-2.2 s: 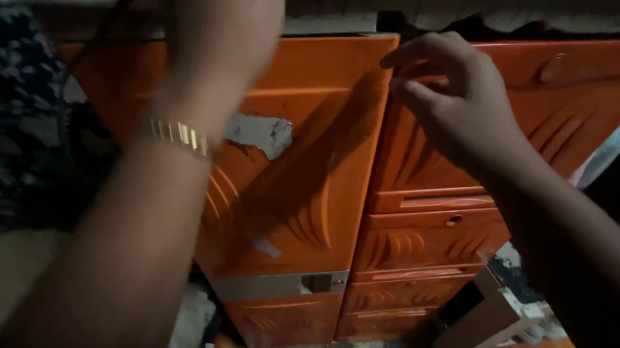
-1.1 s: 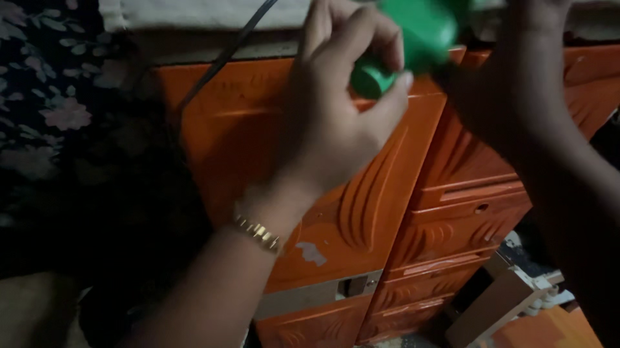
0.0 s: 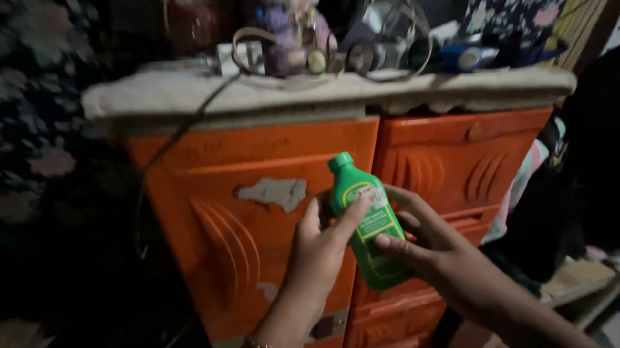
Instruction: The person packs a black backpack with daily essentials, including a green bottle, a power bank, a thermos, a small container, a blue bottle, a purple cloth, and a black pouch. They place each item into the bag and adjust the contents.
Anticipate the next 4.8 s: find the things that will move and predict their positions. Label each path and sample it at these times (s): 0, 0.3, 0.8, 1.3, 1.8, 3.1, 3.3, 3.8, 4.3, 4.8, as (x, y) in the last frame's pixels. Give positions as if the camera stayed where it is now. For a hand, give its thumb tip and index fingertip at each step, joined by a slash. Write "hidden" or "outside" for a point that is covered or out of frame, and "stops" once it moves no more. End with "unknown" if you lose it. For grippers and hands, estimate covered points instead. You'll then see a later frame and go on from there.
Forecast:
green plastic bottle: (368, 222) (367, 187) (318, 97) (292, 82) (305, 48) outside outside outside (350, 71) (369, 184)
silver flashlight with black rim: (374, 56) (374, 56) (374, 56) (374, 56) (374, 56) (351, 25) (353, 33) (323, 26) (393, 124) (429, 234)
black power cable: (360, 64) (360, 64) (360, 64) (379, 83) (384, 87) (384, 87) (384, 87) (388, 84) (418, 81) (371, 80)
left hand: (365, 197)/(356, 196) (377, 182)/(353, 177) (323, 90)/(310, 91) (292, 61)/(224, 27) (310, 31)/outside (353, 12)/outside (359, 26)/(327, 14) (327, 15)/outside (407, 128)/(390, 106) (424, 217)/(402, 194)
right hand: (383, 234)/(378, 197) (393, 201)/(374, 167) (417, 111)/(399, 95) (445, 21)/(444, 9) (367, 73)/(363, 44) outside outside/(368, 6) outside/(384, 4) (387, 32)/(391, 49) (445, 193)/(425, 221)

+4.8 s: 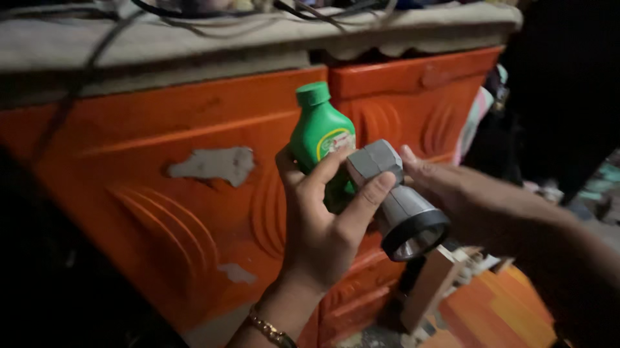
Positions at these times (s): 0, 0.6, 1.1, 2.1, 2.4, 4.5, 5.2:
green plastic bottle: (325, 145) (399, 242) (402, 268) (380, 150) (392, 134) (430, 150) (396, 249)
silver flashlight with black rim: (395, 198) (515, 268) (520, 282) (426, 148) (437, 142) (521, 143) (462, 264)
dark handheld fan with silver rim: hidden hidden hidden hidden hidden outside (570, 297)
left hand: (389, 177)/(363, 153) (418, 243)/(357, 192) (405, 265)/(392, 228) (435, 160)/(433, 160) (449, 151)/(447, 149) (490, 152)/(468, 151) (457, 264)/(443, 256)
right hand: (409, 148)/(389, 180) (496, 243)/(480, 233) (528, 240)/(498, 239) (480, 86)/(453, 97) (498, 44)/(480, 44) outside (541, 274)/(511, 274)

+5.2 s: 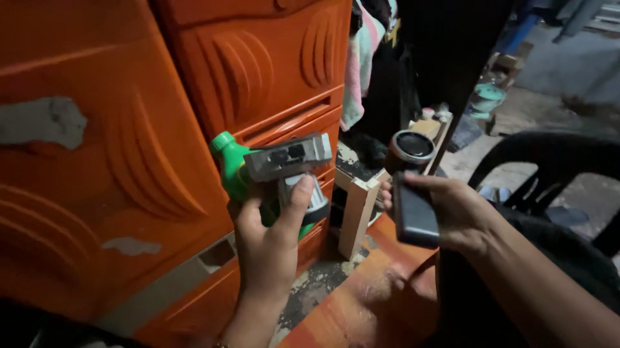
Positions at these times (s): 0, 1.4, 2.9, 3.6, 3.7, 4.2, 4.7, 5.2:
green plastic bottle: (247, 182) (260, 272) (602, 305) outside outside outside outside outside
silver flashlight with black rim: (294, 176) (309, 276) (576, 280) outside (605, 284) (618, 269) hidden hidden
dark handheld fan with silver rim: (414, 189) (441, 333) outside outside outside outside outside outside
black backpack: (533, 280) (533, 280) (533, 280) (533, 280) (533, 280) (522, 273) (507, 263) (497, 284)
left hand: (303, 180)/(301, 179) (317, 285)/(311, 276) (577, 273)/(580, 273) outside (608, 278)/(613, 290) outside (598, 244)/(593, 255) (516, 230)/(515, 238)
right hand: (405, 178)/(388, 186) (452, 277)/(400, 301) outside outside outside outside outside outside

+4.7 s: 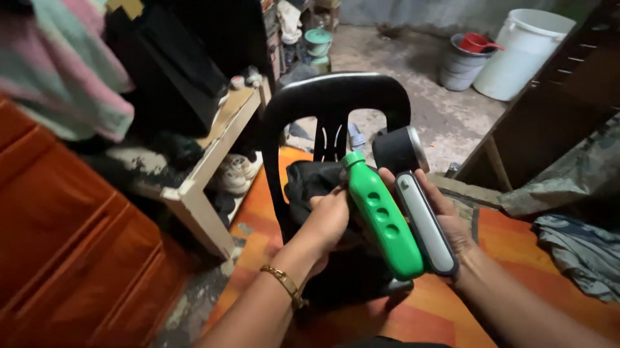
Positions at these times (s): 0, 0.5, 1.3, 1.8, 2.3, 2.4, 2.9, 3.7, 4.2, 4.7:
green plastic bottle: (383, 217) (410, 216) (405, 184) (393, 194) (389, 192) (388, 192) (384, 191) (358, 174) (404, 193) (391, 189)
dark handheld fan with silver rim: (417, 200) (416, 192) (418, 129) (416, 138) (375, 144) (378, 150) (382, 146) (361, 138) (362, 158) (363, 151)
black backpack: (329, 217) (341, 235) (346, 244) (351, 232) (357, 224) (359, 224) (361, 228) (364, 222) (357, 231) (358, 229)
left hand: (350, 186)/(362, 192) (313, 189)/(320, 195) (329, 169)/(287, 162) (333, 146)/(331, 143) (340, 137)/(336, 130) (338, 137)/(334, 132) (349, 183)/(353, 179) (349, 189)/(354, 191) (338, 186)/(333, 161) (352, 196)/(364, 172)
right hand: (422, 172)/(383, 173) (448, 190)/(420, 186) (417, 152)/(401, 165) (399, 180)/(393, 189) (366, 171)/(368, 177) (367, 171)/(371, 178) (372, 167)/(373, 181) (354, 159)/(358, 167) (356, 186)/(366, 189) (381, 188)/(366, 178)

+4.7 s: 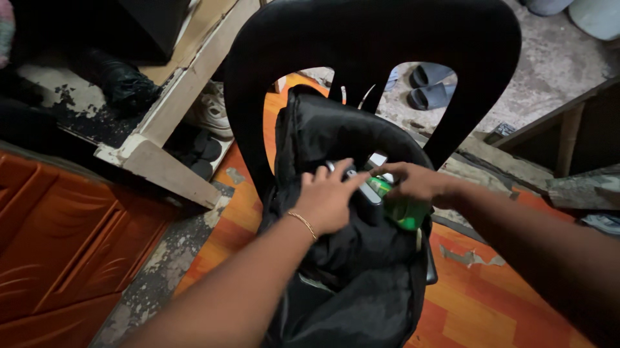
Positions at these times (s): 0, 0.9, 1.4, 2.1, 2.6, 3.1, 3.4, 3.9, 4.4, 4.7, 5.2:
green plastic bottle: (399, 203) (451, 189) (390, 167) (435, 187) (430, 181) (445, 171) (416, 152) (402, 175) (392, 177) (387, 178) (387, 178)
silver flashlight with black rim: (379, 166) (379, 166) (379, 166) (379, 166) (372, 162) (365, 162) (357, 164) (347, 168) stops
dark handheld fan with silver rim: (358, 186) (365, 177) (325, 169) (322, 181) (319, 190) stops
black backpack: (347, 232) (347, 230) (342, 233) (340, 230) (341, 231) (334, 224) (344, 228) (341, 230) (344, 230) (349, 227) (357, 228)
left hand: (342, 206)/(365, 174) (339, 194)/(340, 181) (339, 191)/(343, 187) (324, 163)/(303, 152) (381, 197)/(396, 174) (351, 181)/(359, 177) (359, 186)/(361, 185) (366, 196)/(369, 200) (364, 198)/(365, 201) (305, 171)/(301, 154) (301, 154)/(297, 144)
right hand: (386, 202)/(369, 177) (467, 196)/(448, 184) (396, 164)/(387, 151) (441, 190)/(430, 181) (438, 179)/(423, 177) (455, 179)/(454, 171) (413, 169)/(428, 137) (392, 188)/(399, 148) (397, 207)/(380, 180) (441, 164)/(446, 162) (432, 156)/(425, 157)

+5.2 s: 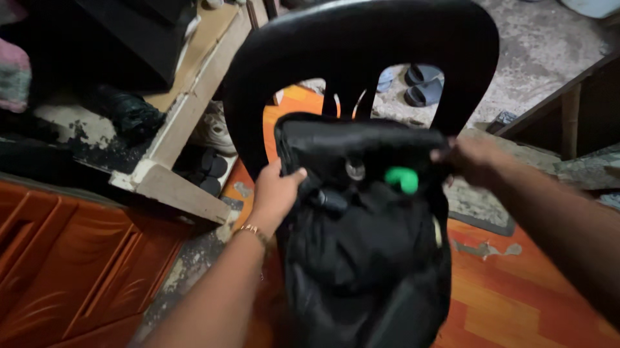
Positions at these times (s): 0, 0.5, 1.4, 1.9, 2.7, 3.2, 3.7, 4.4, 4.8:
black backpack: (363, 232) (350, 241) (364, 244) (363, 239) (368, 238) (371, 228) (359, 220) stops
left hand: (302, 165)/(297, 156) (292, 227)/(269, 204) (288, 245)/(285, 240) (305, 240)/(306, 247) (365, 269)/(360, 243) (370, 310)/(371, 313) (311, 242)/(314, 233) (163, 136)/(167, 143) (182, 120)/(135, 127)
right hand: (431, 153)/(424, 154) (439, 241)/(435, 241) (440, 242)/(457, 229) (334, 273)/(311, 247) (379, 273)/(372, 231) (373, 264)/(368, 234) (347, 220)/(344, 211) (181, 128)/(181, 128) (188, 122)/(188, 124)

